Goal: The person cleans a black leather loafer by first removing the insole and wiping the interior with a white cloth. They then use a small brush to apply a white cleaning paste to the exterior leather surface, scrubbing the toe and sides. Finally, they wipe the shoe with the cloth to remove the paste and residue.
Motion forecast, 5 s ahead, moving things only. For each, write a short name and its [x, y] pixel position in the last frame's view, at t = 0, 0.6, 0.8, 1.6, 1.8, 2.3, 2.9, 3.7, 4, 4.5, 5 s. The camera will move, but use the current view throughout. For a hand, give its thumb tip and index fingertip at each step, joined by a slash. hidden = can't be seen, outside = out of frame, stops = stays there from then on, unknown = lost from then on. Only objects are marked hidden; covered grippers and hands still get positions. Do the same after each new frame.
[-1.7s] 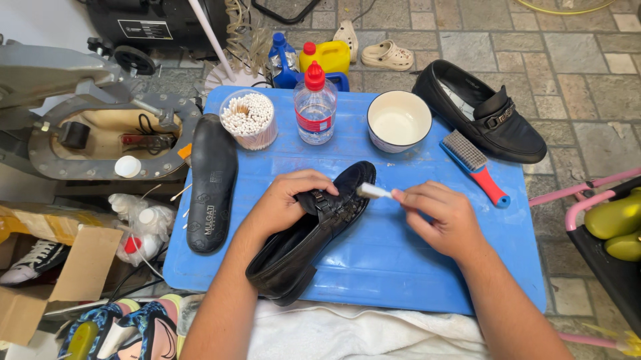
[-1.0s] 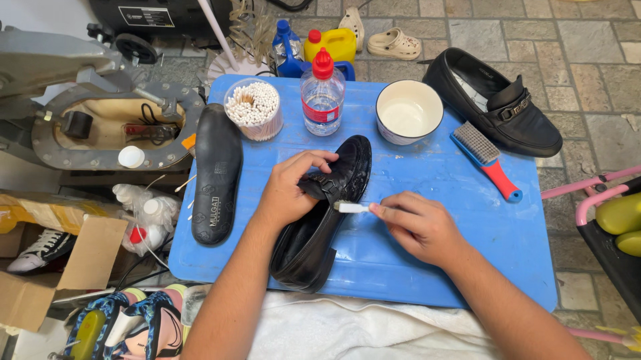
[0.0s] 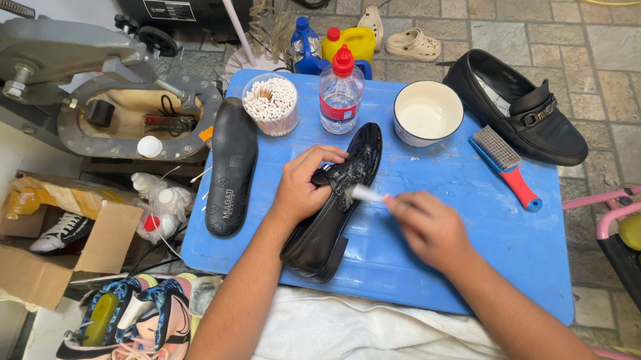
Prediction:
black leather loafer: [335, 203] [337, 203] [341, 203] [345, 204] [350, 203] [340, 203] stops
small white toothbrush: [382, 199] [372, 212] [365, 226] [397, 182] [396, 185] [381, 209] [376, 219] [432, 114] [436, 113] [388, 221] [344, 265]
left hand: [334, 180]/[339, 160] [342, 177]/[337, 160] [344, 178]/[343, 160] [332, 190]/[336, 174] [339, 185]/[333, 180] [319, 195]/[328, 175] [339, 187]/[343, 178] [338, 188]/[340, 179] [337, 189]/[341, 179] [334, 185]/[339, 177] [338, 190]/[342, 178]
right hand: [399, 216]/[388, 200] [399, 221]/[379, 205] [395, 227]/[377, 211] [411, 203]/[401, 185] [411, 205]/[400, 186] [400, 234]/[383, 211] [396, 251]/[375, 227] [447, 121]/[441, 121] [450, 120]/[446, 117] [401, 238]/[394, 220] [366, 281]/[350, 265]

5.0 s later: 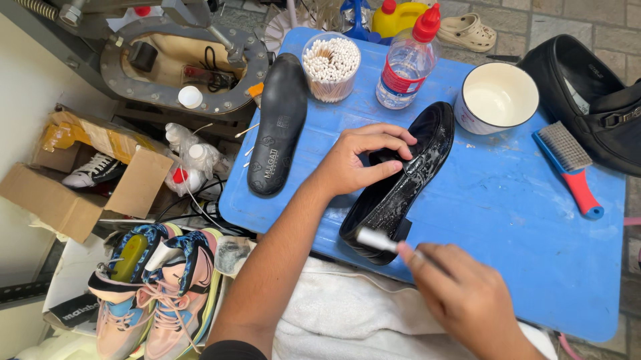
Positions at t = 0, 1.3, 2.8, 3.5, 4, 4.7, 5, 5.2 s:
black leather loafer: [401, 186] [395, 183] [414, 197] [411, 195] [412, 197] [407, 201] [407, 203] [411, 206]
small white toothbrush: [396, 247] [420, 228] [425, 249] [403, 280] [463, 203] [515, 102] [538, 105] [515, 154]
left hand: [399, 169]/[406, 157] [390, 163]/[394, 156] [407, 188]/[417, 171] [406, 186]/[415, 169] [403, 184]/[412, 167] [391, 183]/[408, 170] [393, 185]/[409, 171] [395, 188]/[413, 173]
right hand: [417, 266]/[405, 247] [435, 248]/[427, 227] [458, 275]/[437, 247] [443, 306]/[414, 277] [479, 226]/[472, 209] [527, 114]/[523, 107] [544, 119]/[545, 104] [525, 171]/[522, 150]

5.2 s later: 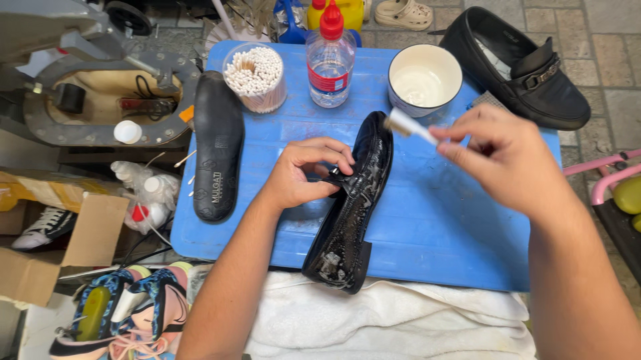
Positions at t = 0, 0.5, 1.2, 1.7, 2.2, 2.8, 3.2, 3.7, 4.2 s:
small white toothbrush: [432, 138] [415, 147] [413, 162] [401, 168] [412, 178] [392, 193] [371, 231] [366, 248] [389, 211]
right hand: [443, 153]/[437, 133] [432, 159]/[425, 147] [425, 179]/[426, 172] [417, 184]/[411, 176] [420, 191]/[421, 183] [401, 210]/[402, 203] [386, 250]/[376, 232] [382, 260]/[373, 246] [402, 228]/[397, 215]

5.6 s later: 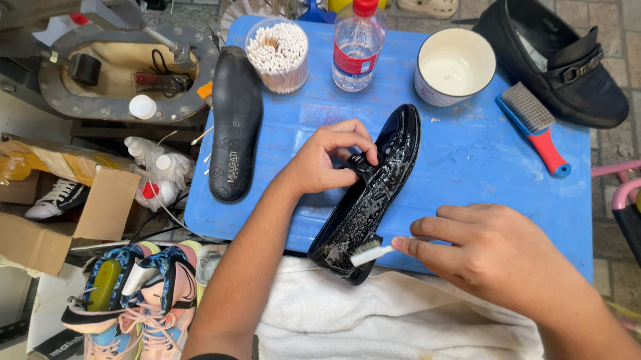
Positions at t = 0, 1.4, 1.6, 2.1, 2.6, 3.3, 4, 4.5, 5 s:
small white toothbrush: [390, 248] [375, 237] [348, 284] [396, 235] [396, 217] [386, 232] [419, 191] [418, 209] [450, 114]
right hand: [414, 262]/[407, 247] [394, 271]/[385, 240] [374, 308]/[355, 279] [413, 257]/[408, 243] [413, 240]/[405, 226] [407, 263]/[395, 236] [433, 217]/[427, 201] [435, 232]/[426, 214] [455, 126]/[459, 118]

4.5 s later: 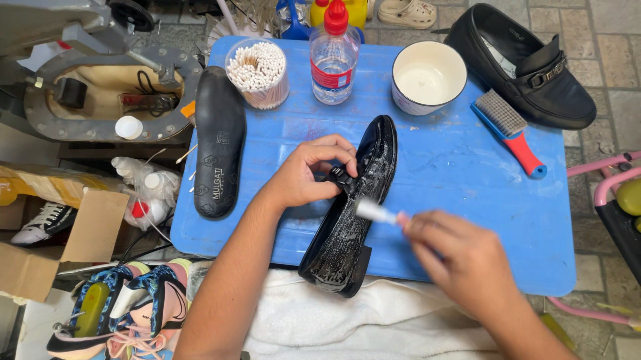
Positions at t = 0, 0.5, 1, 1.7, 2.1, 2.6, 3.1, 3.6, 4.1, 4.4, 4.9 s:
black leather loafer: [352, 207] [359, 209] [359, 211] [357, 210] [354, 207] [354, 208] [351, 208] [353, 209] [345, 199] [333, 207] [334, 220]
small white toothbrush: [395, 218] [421, 126] [414, 213] [378, 265] [358, 277] [368, 258] [356, 280] [425, 154] [470, 179] [476, 197] [476, 197]
left hand: [338, 190]/[351, 176] [344, 195]/[360, 179] [347, 196]/[362, 181] [355, 193]/[362, 177] [355, 187]/[361, 174] [354, 186]/[360, 176] [355, 186]/[358, 176] [352, 188]/[358, 175] [343, 177]/[351, 161] [335, 185]/[348, 171] [335, 206]/[344, 191]
right hand: [412, 239]/[402, 223] [426, 137]/[429, 129] [423, 230]/[421, 218] [393, 282]/[385, 263] [373, 288]/[376, 281] [391, 282]/[379, 257] [380, 300]/[364, 278] [429, 166]/[430, 156] [466, 187]/[470, 175] [412, 301]/[394, 274] [393, 315]/[380, 282]

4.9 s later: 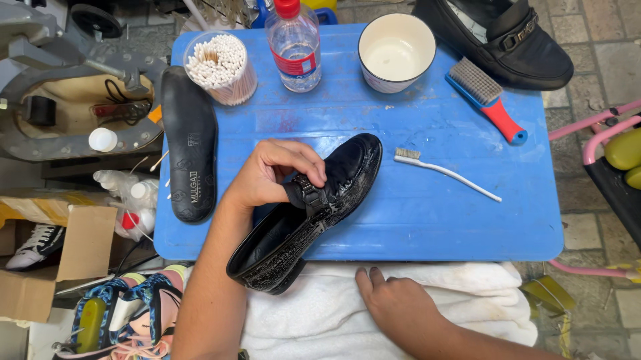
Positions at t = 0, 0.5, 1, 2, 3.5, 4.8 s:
black leather loafer: [306, 213] [304, 213] [300, 203] [311, 227] [313, 220] [303, 218]
white towel: [366, 315] [362, 316] [420, 301] [385, 275] [399, 261] [385, 281]
left hand: [307, 199]/[314, 182] [307, 196]/[312, 180] [304, 188]/[309, 172] [318, 201]/[331, 195] [324, 181]/[327, 176] [333, 178]/[323, 170]
right hand: [383, 300]/[368, 269] [369, 325]/[374, 309] [511, 287]/[476, 282] [393, 201]/[391, 159] [461, 180]/[438, 157] [347, 276]/[334, 250]

